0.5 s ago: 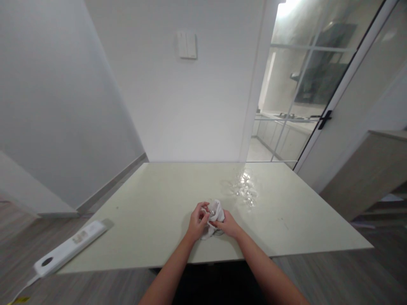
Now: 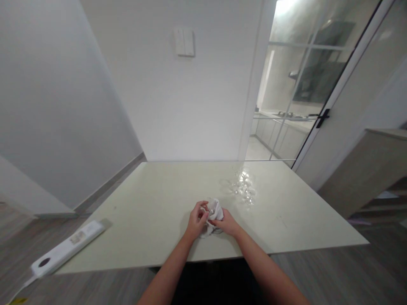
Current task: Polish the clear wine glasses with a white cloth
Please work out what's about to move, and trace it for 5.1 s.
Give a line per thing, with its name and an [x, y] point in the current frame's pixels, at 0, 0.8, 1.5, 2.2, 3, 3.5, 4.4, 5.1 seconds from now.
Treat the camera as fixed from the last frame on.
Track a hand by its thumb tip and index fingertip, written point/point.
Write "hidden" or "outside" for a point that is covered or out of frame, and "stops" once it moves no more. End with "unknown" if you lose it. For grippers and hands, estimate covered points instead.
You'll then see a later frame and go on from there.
white cloth: [214, 216] [214, 215] [215, 217] [213, 219] [214, 212] [213, 220] [214, 229] [214, 229]
small clear wine glass: [206, 210] [204, 208] [203, 207] [201, 206] [193, 201] [196, 207] [232, 192] hidden
left hand: [208, 213]/[208, 204] [207, 211]/[205, 200] [204, 208]/[201, 196] [204, 208]/[201, 197] [198, 203]/[191, 197] [204, 210]/[193, 199] [239, 195]/[232, 184] [244, 195]/[236, 192]
right hand: [209, 222]/[208, 215] [209, 219]/[208, 213] [214, 213]/[210, 213] [212, 221]/[210, 213] [222, 203]/[219, 200] [217, 211]/[214, 205] stops

